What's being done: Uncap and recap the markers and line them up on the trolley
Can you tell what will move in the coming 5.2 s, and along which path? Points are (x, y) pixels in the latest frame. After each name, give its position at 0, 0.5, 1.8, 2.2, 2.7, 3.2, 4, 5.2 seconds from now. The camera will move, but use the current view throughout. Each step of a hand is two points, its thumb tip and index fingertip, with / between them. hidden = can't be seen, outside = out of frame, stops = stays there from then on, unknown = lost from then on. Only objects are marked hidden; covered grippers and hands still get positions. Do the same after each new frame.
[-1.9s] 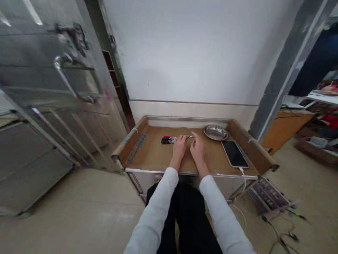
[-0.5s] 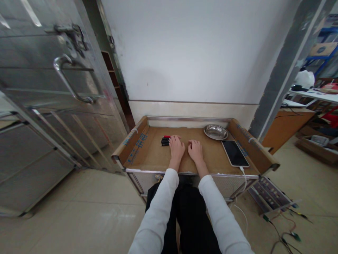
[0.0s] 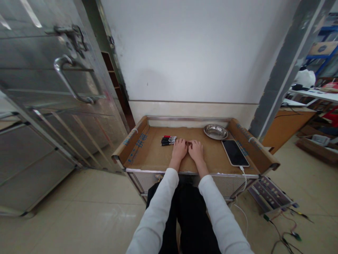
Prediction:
black-capped marker: (167, 144) (167, 144) (167, 144) (167, 144) (166, 144) (186, 142) (190, 139) (180, 137)
left hand: (185, 145)/(186, 143) (185, 145)/(186, 143) (185, 145)/(186, 143) (185, 145)/(185, 143) (174, 143)/(174, 141) (184, 144)/(187, 142) (183, 144)/(183, 135) (178, 137)/(178, 135)

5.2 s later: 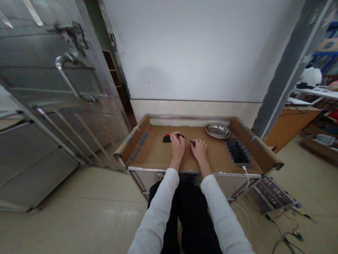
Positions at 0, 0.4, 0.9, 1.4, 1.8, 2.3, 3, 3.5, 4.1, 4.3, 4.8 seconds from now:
black-capped marker: (182, 136) (182, 137) (186, 137) (190, 136) stops
left hand: (180, 136)/(179, 133) (180, 139)/(181, 136) (182, 140)/(183, 138) (189, 141)/(192, 140) (188, 142)/(191, 142) (186, 141)/(190, 140) (185, 140)/(186, 141) (184, 141)/(183, 141) (182, 140)/(183, 136) (182, 139)/(182, 137) (183, 140)/(182, 140)

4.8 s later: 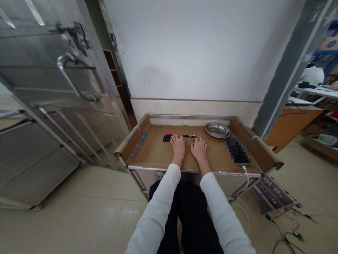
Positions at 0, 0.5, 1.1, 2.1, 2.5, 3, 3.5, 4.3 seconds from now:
black-capped marker: (168, 140) (167, 140) (189, 139) (190, 137) (188, 136) (184, 136) (188, 139) (192, 142)
left hand: (183, 139)/(182, 139) (177, 139)/(177, 137) (187, 141)/(190, 138) (192, 138)/(187, 132) (189, 136)/(185, 131) (185, 137)/(183, 135) (186, 141)/(188, 141) (189, 146)/(192, 145)

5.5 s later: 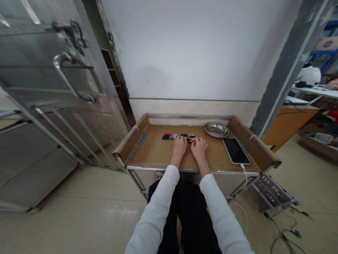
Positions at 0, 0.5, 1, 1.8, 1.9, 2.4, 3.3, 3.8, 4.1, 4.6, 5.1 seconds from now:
black-capped marker: (168, 138) (168, 138) (168, 138) (171, 139) (187, 139) (187, 139) (188, 139) (189, 138) (187, 137) (187, 137) (181, 136)
left hand: (185, 139)/(185, 141) (184, 139)/(185, 141) (182, 141)/(182, 138) (181, 138)/(181, 137) (188, 140)/(190, 139) (189, 139)/(188, 138) (189, 138)/(189, 135) (191, 139)/(193, 134) (190, 138)/(190, 131) (189, 138)/(189, 132) (180, 134)/(179, 131)

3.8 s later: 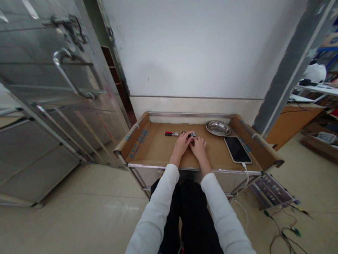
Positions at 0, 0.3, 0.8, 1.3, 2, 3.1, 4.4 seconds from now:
black-capped marker: (190, 137) (188, 136) (188, 136) (182, 135) (188, 138) stops
left hand: (192, 138)/(194, 133) (191, 136)/(191, 129) (190, 136)/(190, 130) (181, 133)/(180, 130) (187, 141)/(188, 140) (187, 142)/(188, 140) (184, 141)/(184, 140)

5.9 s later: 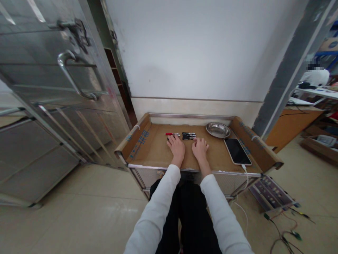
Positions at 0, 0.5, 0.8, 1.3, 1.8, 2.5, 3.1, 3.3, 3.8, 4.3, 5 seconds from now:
black-capped marker: (172, 137) (174, 138) (183, 137) (189, 137) (184, 134) (184, 134) (187, 136) (190, 139) stops
left hand: (178, 141)/(176, 136) (177, 140)/(177, 137) (181, 138)/(182, 135) (190, 138)/(189, 132) (185, 135)/(185, 130) (186, 135)/(186, 129) (187, 136)/(187, 134) (187, 140)/(189, 140) (184, 140)/(188, 140) (187, 143)/(190, 144) (186, 142)/(187, 141)

